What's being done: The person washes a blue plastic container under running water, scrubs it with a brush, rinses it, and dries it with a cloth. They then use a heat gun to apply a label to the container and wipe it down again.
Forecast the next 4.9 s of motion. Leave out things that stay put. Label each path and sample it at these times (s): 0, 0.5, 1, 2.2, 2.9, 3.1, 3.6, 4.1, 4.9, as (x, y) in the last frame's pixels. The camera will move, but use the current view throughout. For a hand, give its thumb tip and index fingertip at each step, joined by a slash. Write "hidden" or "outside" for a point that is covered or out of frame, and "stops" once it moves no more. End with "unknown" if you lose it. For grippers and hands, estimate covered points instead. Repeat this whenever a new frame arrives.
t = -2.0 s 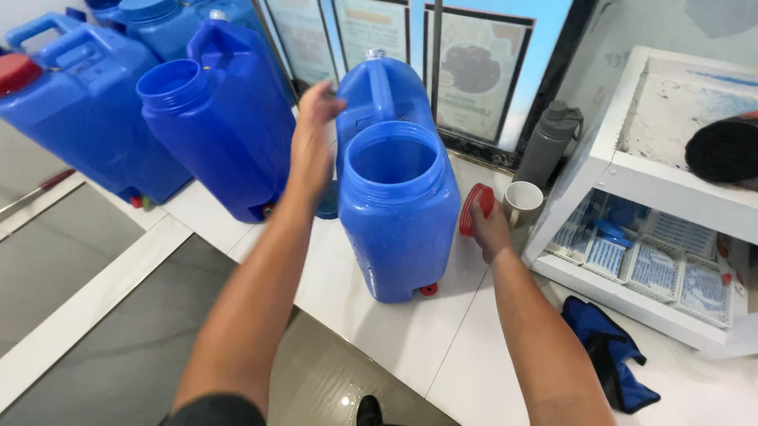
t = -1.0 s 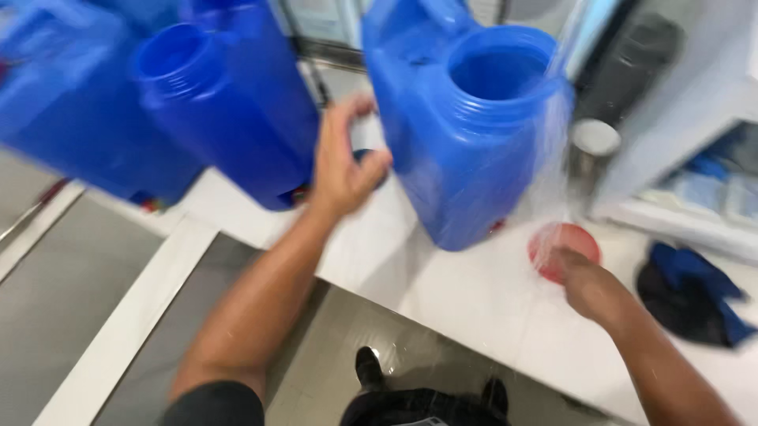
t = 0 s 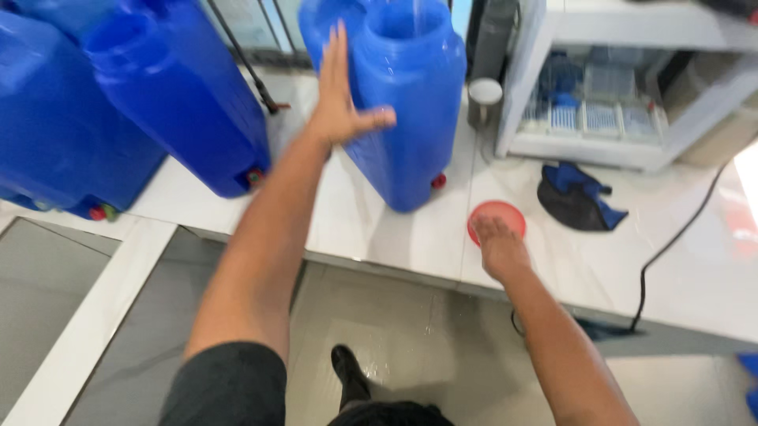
light blue water jug: (397, 95) (376, 78) stops
dark blue water jug: (189, 101) (189, 101) (176, 54) (315, 94) stops
red screw lid: (496, 224) (508, 218) (508, 218) (491, 197) (535, 189) (567, 197) stops
printed plastic shrink seal: hidden hidden hidden hidden hidden hidden (577, 90) (530, 126) (462, 171)
left hand: (395, 122)/(337, 27) (179, 176)/(158, 164) (229, 137)/(140, 112) (445, 256)/(449, 218) (538, 253)/(523, 213) (489, 192)/(478, 184) (425, 169)/(455, 164) (473, 149)/(489, 159) (448, 173)/(451, 171)
right hand: (493, 244)/(476, 218) (402, 238)/(401, 223) (295, 107)/(306, 107) (511, 209)/(510, 189) (571, 88)/(575, 82) (555, 81)/(559, 78) (585, 88)/(591, 90) (548, 135)/(537, 133) (474, 163)/(467, 162)

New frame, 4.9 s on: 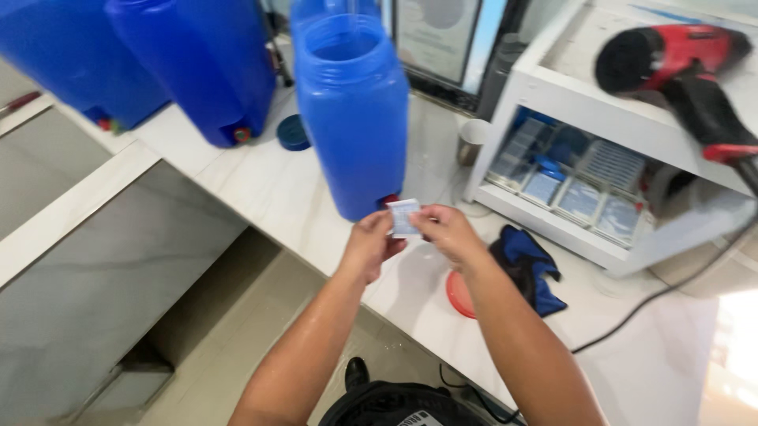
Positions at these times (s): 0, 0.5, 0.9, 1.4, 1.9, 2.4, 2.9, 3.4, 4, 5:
red and black heat gun: (678, 57) (751, 126) (727, 148) (665, 187) (598, 205) (546, 215) (487, 210) (475, 202) (495, 217) (480, 191)
printed plastic shrink seal: (404, 218) (397, 190) (393, 209) (397, 190) (391, 199) (396, 200) (399, 198) stops
left hand: (391, 215)/(397, 214) (396, 190)/(387, 195) (400, 214)/(386, 215) (397, 195)/(386, 200) (388, 203)/(380, 206) (400, 220)/(380, 205) (401, 222)/(385, 204) (401, 224)/(386, 205) (402, 225)/(387, 206) (419, 235)/(403, 214)
right hand: (412, 215)/(413, 211) (664, 77)/(699, 71) (681, 112)/(664, 113) (635, 250)/(630, 232) (575, 249)/(574, 234) (539, 251)/(534, 241) (485, 241)/(482, 236) (477, 232)/(472, 227) (495, 243)/(489, 241) (477, 215)/(472, 216)

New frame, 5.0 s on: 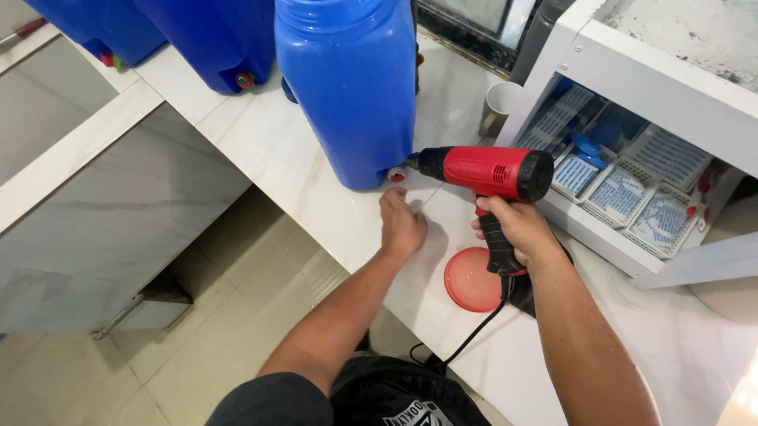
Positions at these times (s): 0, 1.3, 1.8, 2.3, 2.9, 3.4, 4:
red and black heat gun: (486, 173) (496, 193) hidden hidden outside outside hidden
printed plastic shrink seal: hidden hidden hidden hidden hidden (358, 201) (235, 131)
left hand: (417, 213)/(402, 189) (382, 184)/(400, 179) (399, 173)/(418, 173) (332, 193)/(333, 190) (328, 138)/(332, 119) (307, 199)/(328, 179) (217, 125)/(211, 122)
right hand: (480, 200)/(476, 199) (493, 224)/(487, 217) unknown

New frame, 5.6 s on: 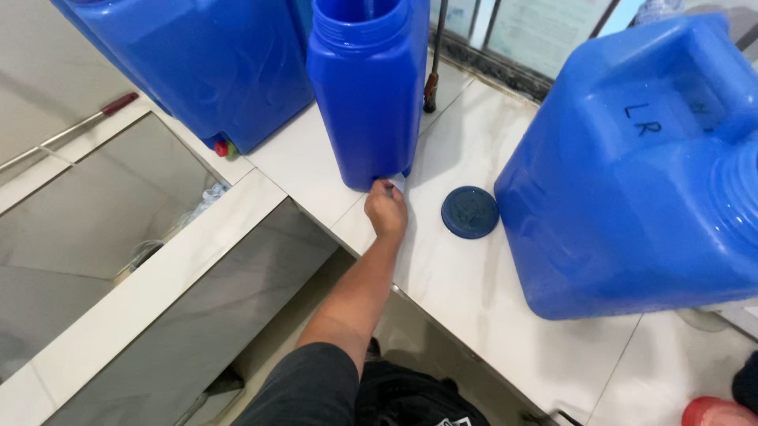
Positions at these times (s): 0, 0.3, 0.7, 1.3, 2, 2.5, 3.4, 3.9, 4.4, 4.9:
light blue water jug: (640, 178) (640, 178) (640, 178) (640, 178) (640, 178) (640, 178) (657, 195) (701, 194) stops
dark blue water jug: (370, 85) (370, 85) (370, 85) (370, 85) (370, 85) (370, 85) (370, 85) (370, 85) (383, 65) (400, 83)
red and black heat gun: hidden (566, 284) (474, 230) (472, 228) (552, 314) hidden hidden hidden hidden hidden
printed plastic shrink seal: (396, 183) (386, 176) (383, 182) (388, 181) (416, 186) stops
left hand: (394, 191)/(385, 186) (399, 195)/(382, 174) (393, 202)/(384, 179) (390, 207)/(380, 179) (380, 193)/(403, 197) (474, 212)/(467, 199) (608, 310)/(530, 230) (345, 105)/(277, 37) (369, 134)/(309, 62) (400, 222)/(381, 192)
right hand: (687, 308)/(702, 307) (534, 316)/(543, 316) (453, 263)/(458, 259) (466, 260)/(464, 253) (521, 349)/(510, 325) unknown

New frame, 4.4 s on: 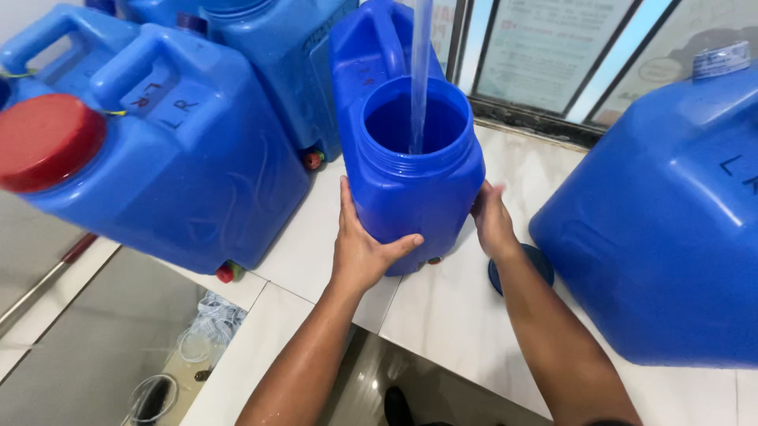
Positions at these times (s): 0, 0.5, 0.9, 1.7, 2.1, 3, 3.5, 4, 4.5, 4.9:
dark blue water jug: (406, 154) (432, 170) stops
left hand: (422, 237)/(336, 173) (457, 304)/(426, 274) (548, 327)/(525, 279) outside outside outside outside outside outside outside/(526, 416)
right hand: (486, 184)/(461, 168) (548, 225)/(500, 210) outside outside outside outside outside outside outside outside

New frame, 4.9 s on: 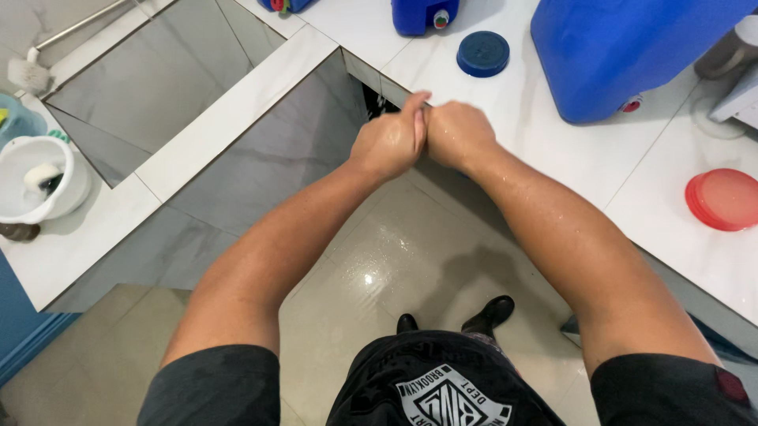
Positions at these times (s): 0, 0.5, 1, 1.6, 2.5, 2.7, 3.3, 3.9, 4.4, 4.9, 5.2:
blue and black cloth: (432, 100) (442, 84) (577, 88) (511, 130) (485, 168) (521, 163) (705, 107) outside (625, 97) (682, 35) (710, 49)
left hand: (423, 108)/(426, 86) (451, 75)/(436, 55) (558, 92)/(560, 32) (458, 137)/(468, 107) (443, 153)/(430, 129) (454, 159)/(451, 140) (678, 143)/(678, 117) outside outside outside outside
right hand: (428, 129)/(431, 129) (434, 111)/(454, 70) (581, 55)/(588, 60) (553, 110)/(552, 108) (539, 146)/(573, 121) (567, 179)/(577, 160) (697, 152)/(659, 136) outside (578, 125)/(556, 97) (585, 85)/(647, 43) (701, 61)/(705, 44)

